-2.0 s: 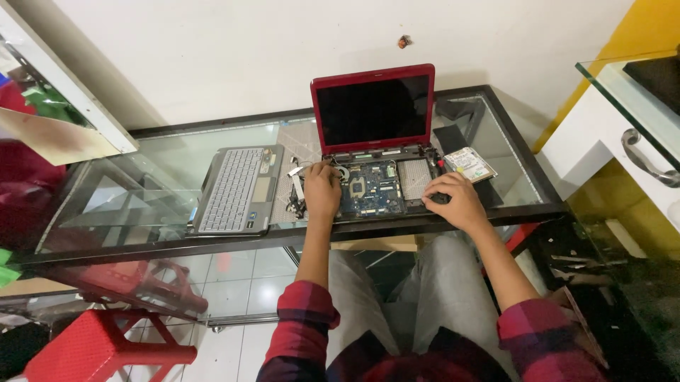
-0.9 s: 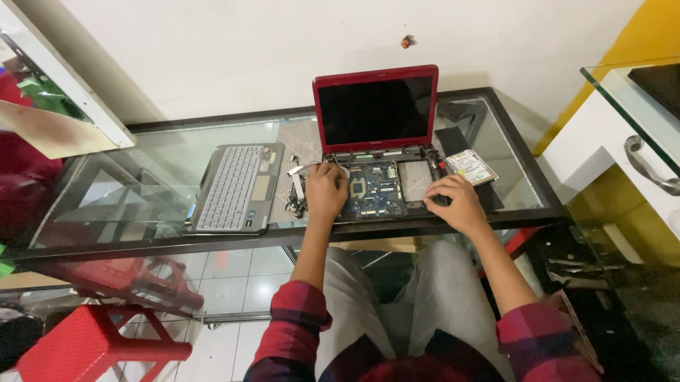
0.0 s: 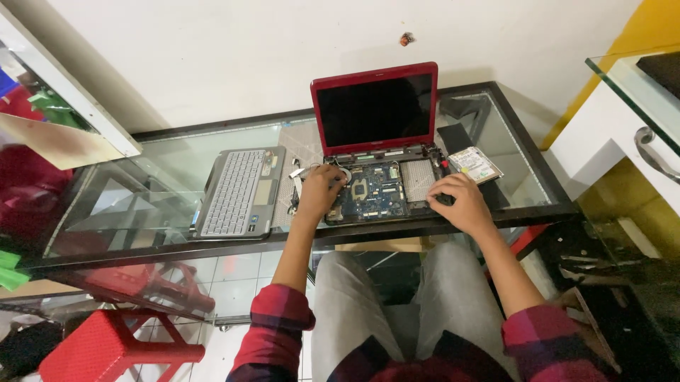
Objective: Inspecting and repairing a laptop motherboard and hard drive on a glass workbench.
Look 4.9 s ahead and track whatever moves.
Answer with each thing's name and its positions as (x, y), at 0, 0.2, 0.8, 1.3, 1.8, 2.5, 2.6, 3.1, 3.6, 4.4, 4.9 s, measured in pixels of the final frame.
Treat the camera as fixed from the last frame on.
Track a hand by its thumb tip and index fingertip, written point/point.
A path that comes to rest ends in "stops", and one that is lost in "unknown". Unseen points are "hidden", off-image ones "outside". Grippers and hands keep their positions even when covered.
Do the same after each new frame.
left hand: (344, 182)/(344, 180) (345, 181)/(344, 180) (343, 184)/(348, 181) (347, 184)/(348, 181) (345, 180)/(348, 180) (344, 180)/(345, 180) (344, 180)/(346, 180) (338, 176)/(348, 174) (347, 176)/(349, 175) (336, 175)/(337, 164) (339, 177)/(343, 173)
right hand: (430, 197)/(429, 198) (431, 197)/(429, 198) (430, 198)/(429, 199) (432, 198)/(431, 198) (431, 196)/(430, 198) (432, 197)/(429, 197) (431, 197)/(428, 196) (431, 190)/(426, 190) (430, 186)/(427, 189) (420, 186)/(417, 183) (374, 168)/(372, 154)

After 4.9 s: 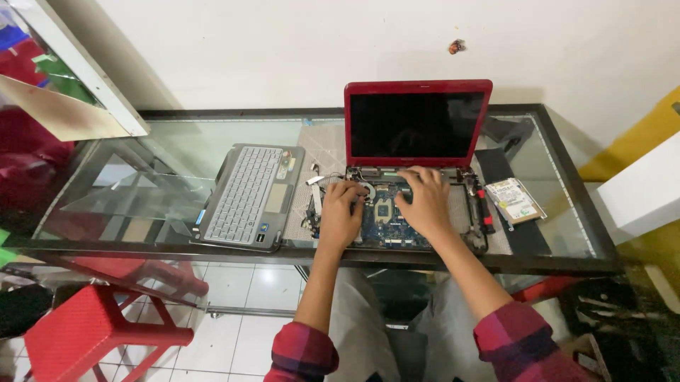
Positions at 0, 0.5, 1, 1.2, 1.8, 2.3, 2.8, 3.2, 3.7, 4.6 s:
left hand: (361, 198)/(366, 195) (362, 197)/(361, 185) (349, 175)/(353, 164) (349, 177)/(357, 166) (350, 178)/(358, 174) stops
right hand: (401, 192)/(399, 176) (402, 191)/(403, 183) (403, 194)/(403, 185) (403, 193)/(402, 185) (405, 193)/(403, 184) (470, 182)/(470, 165) (462, 188)/(463, 181) (444, 198)/(440, 186) (437, 198)/(436, 198) (444, 201)/(443, 198)

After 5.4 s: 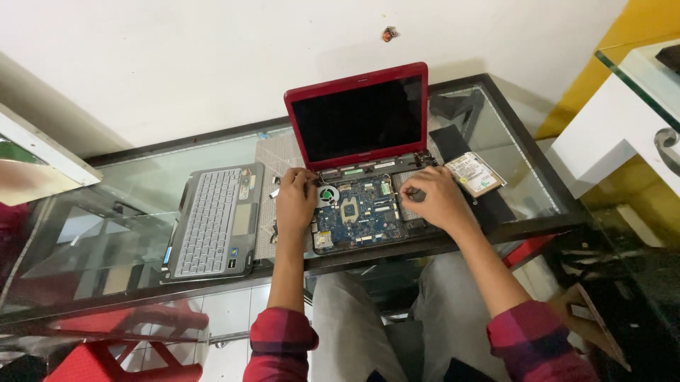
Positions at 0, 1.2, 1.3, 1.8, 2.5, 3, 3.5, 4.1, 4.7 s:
left hand: (310, 184)/(315, 181) (310, 184)/(315, 180) (310, 183)/(315, 181) (311, 181)/(316, 179) (379, 191)/(385, 188) stops

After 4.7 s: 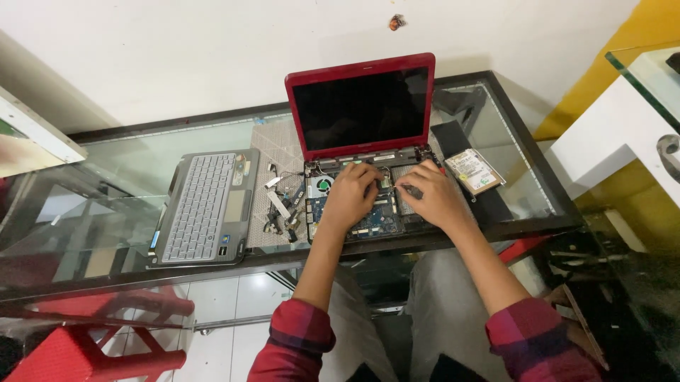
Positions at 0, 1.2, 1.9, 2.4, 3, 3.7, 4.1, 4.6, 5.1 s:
left hand: (374, 185)/(381, 182) (374, 185)/(379, 182) (373, 184)/(380, 181) (374, 184)/(380, 181) (373, 184)/(381, 181) (374, 193)/(379, 191) (387, 226)/(383, 219) (385, 233)/(378, 224) (382, 221)/(375, 220)
right hand: (400, 187)/(398, 187) (399, 186)/(395, 188) (397, 187)/(392, 187) (398, 185)/(394, 183) (397, 187)/(392, 186) (403, 183)/(400, 183) (403, 185)/(403, 184) (404, 186)/(403, 186) (411, 202)/(406, 199)

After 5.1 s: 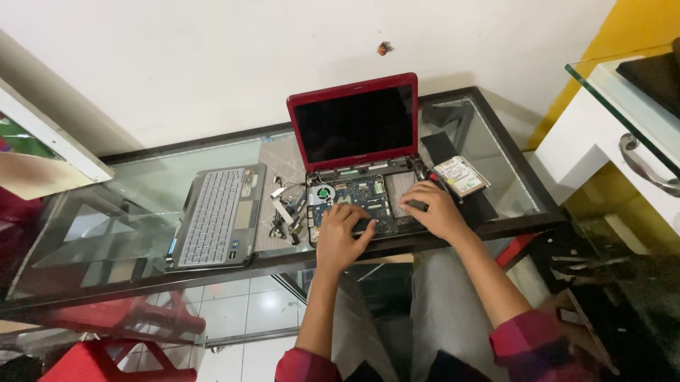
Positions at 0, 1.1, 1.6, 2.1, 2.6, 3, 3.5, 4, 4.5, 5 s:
left hand: (375, 221)/(370, 221) (370, 211)/(370, 216) stops
right hand: (403, 205)/(399, 203) (426, 210)/(428, 212) (425, 212)/(429, 212) (425, 212)/(428, 211) (426, 211)/(428, 212) (428, 214)/(428, 214) (429, 213)/(427, 214) (436, 199)/(422, 198) (433, 202)/(428, 203) (425, 197)/(411, 193)

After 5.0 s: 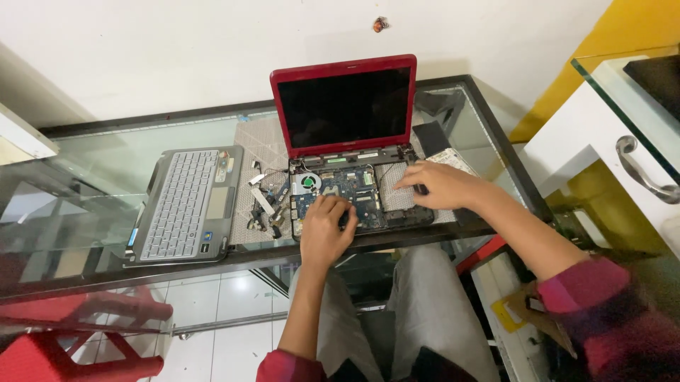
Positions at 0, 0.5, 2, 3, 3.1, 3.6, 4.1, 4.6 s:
left hand: (352, 209)/(352, 213) (351, 209)/(351, 213) (351, 188)/(358, 186) (352, 190)/(361, 186) (357, 193)/(368, 189) (364, 196)/(371, 198) (363, 197)/(371, 202) (355, 189)/(363, 193)
right hand: (415, 195)/(400, 190) (383, 195)/(376, 190) (383, 197)/(381, 195) (383, 191)/(381, 190) stops

